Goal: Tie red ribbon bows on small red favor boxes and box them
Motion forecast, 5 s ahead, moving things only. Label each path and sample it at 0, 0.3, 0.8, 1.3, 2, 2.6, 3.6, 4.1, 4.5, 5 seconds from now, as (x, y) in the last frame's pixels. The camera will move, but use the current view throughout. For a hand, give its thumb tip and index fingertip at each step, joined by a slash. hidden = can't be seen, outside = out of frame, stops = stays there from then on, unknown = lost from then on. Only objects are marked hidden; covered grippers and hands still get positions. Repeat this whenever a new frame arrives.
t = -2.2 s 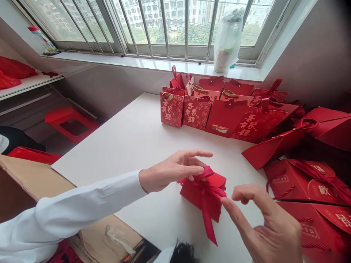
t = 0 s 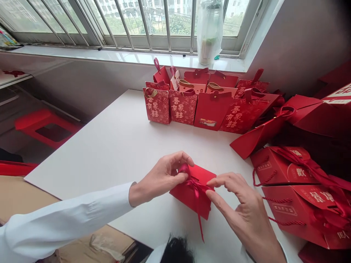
small red favor box with red ribbon bow: (194, 189) (192, 190) (196, 190) (197, 188) (190, 191) (195, 195) (201, 211) (191, 211) (192, 210) (198, 214)
left hand: (190, 175)/(192, 169) (187, 178)/(193, 169) (185, 178)/(194, 172) (187, 177)/(195, 172) (178, 168)/(180, 167) (178, 175)/(178, 174) (190, 198)/(177, 195) (192, 226)/(174, 203) (195, 230)/(175, 214) (199, 236)/(176, 223)
right hand: (211, 189)/(211, 190) (204, 188)/(209, 199) (213, 188)/(212, 184) (214, 190)/(212, 184) (206, 196)/(207, 189) unknown

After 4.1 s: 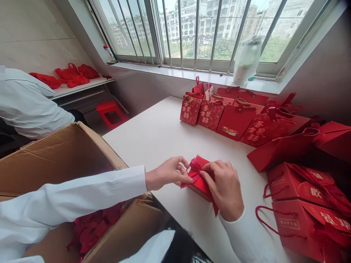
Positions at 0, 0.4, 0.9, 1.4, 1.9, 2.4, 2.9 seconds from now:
small red favor box with red ribbon bow: (199, 178) (200, 178) (203, 179) (204, 179) (205, 177) (206, 173) (206, 171)
left hand: (197, 182)/(189, 169) (199, 187)/(187, 176) (201, 189)/(187, 181) (198, 195)/(187, 182) (197, 190)/(189, 176) (201, 159)/(196, 157) (196, 154)/(198, 156)
right hand: (205, 171)/(203, 174) (206, 170)/(205, 175) (215, 168)/(212, 169) (216, 168)/(220, 178) (218, 171)/(226, 180) (219, 170)/(225, 181) (218, 172)/(224, 184)

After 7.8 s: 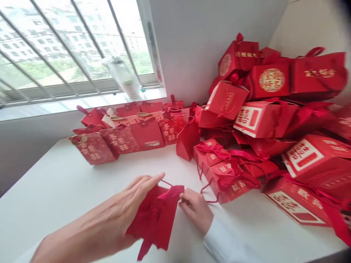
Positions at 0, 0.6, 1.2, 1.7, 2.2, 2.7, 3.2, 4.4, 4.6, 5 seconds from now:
small red favor box with red ribbon bow: (156, 216) (160, 202) (160, 202) (161, 202) (158, 206) (155, 218) (158, 213) stops
left hand: (145, 212)/(165, 177) (143, 200)/(151, 191) (154, 195)/(157, 200) (160, 198)/(152, 204) (160, 191)/(154, 200) (161, 193)/(156, 199) (150, 208)/(158, 196) (146, 204)/(156, 194) stops
right hand: (178, 199)/(177, 202) (176, 191)/(180, 183) (175, 188)/(172, 190) (172, 193)/(172, 189) (173, 197)/(170, 187) (169, 202)/(163, 194) (170, 204)/(165, 191) (169, 216)/(169, 197) (171, 213)/(169, 196) (172, 213)/(171, 196)

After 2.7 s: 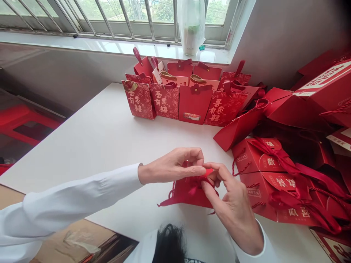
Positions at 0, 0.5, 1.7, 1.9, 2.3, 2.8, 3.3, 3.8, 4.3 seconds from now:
left hand: (209, 170)/(199, 173) (186, 176)/(198, 169) (183, 170)/(195, 166) (183, 171)/(196, 167) (181, 171)/(194, 168) (182, 171)/(195, 170) (182, 171)/(195, 170) (198, 194)/(203, 182) (198, 186)/(199, 189)
right hand: (207, 181)/(202, 170) (207, 182)/(205, 168) (205, 193)/(208, 175) (208, 193)/(208, 174) (209, 193)/(210, 176) (212, 192)/(211, 177) (214, 188)/(208, 184) (213, 186)/(210, 177) (212, 189)/(213, 176)

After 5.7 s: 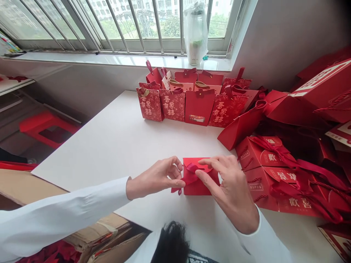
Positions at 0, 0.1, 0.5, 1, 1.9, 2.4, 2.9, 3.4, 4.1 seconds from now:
left hand: (188, 183)/(182, 173) (187, 186)/(182, 173) (186, 201)/(179, 184) (192, 196)/(186, 191) (184, 184)/(186, 186) (192, 186)/(184, 193) (187, 201)/(168, 218) (207, 179)/(204, 177) (206, 178)/(203, 175)
right hand: (198, 171)/(198, 167) (191, 170)/(193, 172) (197, 160)/(201, 168) (209, 172)/(212, 167) (218, 174)/(210, 172) (217, 174)/(209, 167) (221, 172)/(211, 164) (218, 172)/(209, 170) (219, 170)/(209, 168)

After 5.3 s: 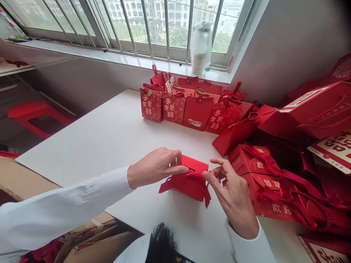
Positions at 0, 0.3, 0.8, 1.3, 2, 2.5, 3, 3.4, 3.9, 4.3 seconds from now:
small red favor box with red ribbon bow: (189, 178) (190, 179) (190, 179) (191, 180) (190, 181) (190, 181) (191, 184) (195, 185) stops
left hand: (192, 168)/(179, 171) (192, 168)/(177, 173) (192, 167)/(177, 171) (192, 167)/(177, 170) (191, 166)/(185, 170) (182, 161)/(182, 166) (183, 165)/(184, 166) (190, 191)/(197, 172) (211, 175)/(204, 177) (208, 170)/(201, 171)
right hand: (204, 169)/(209, 162) (201, 170)/(203, 160) (204, 173)/(207, 163) (204, 176)/(208, 167) (202, 178)/(205, 167) (202, 181)/(203, 169) (205, 184)/(209, 172) (224, 192)/(220, 182) (206, 203)/(212, 185) (196, 210)/(196, 204)

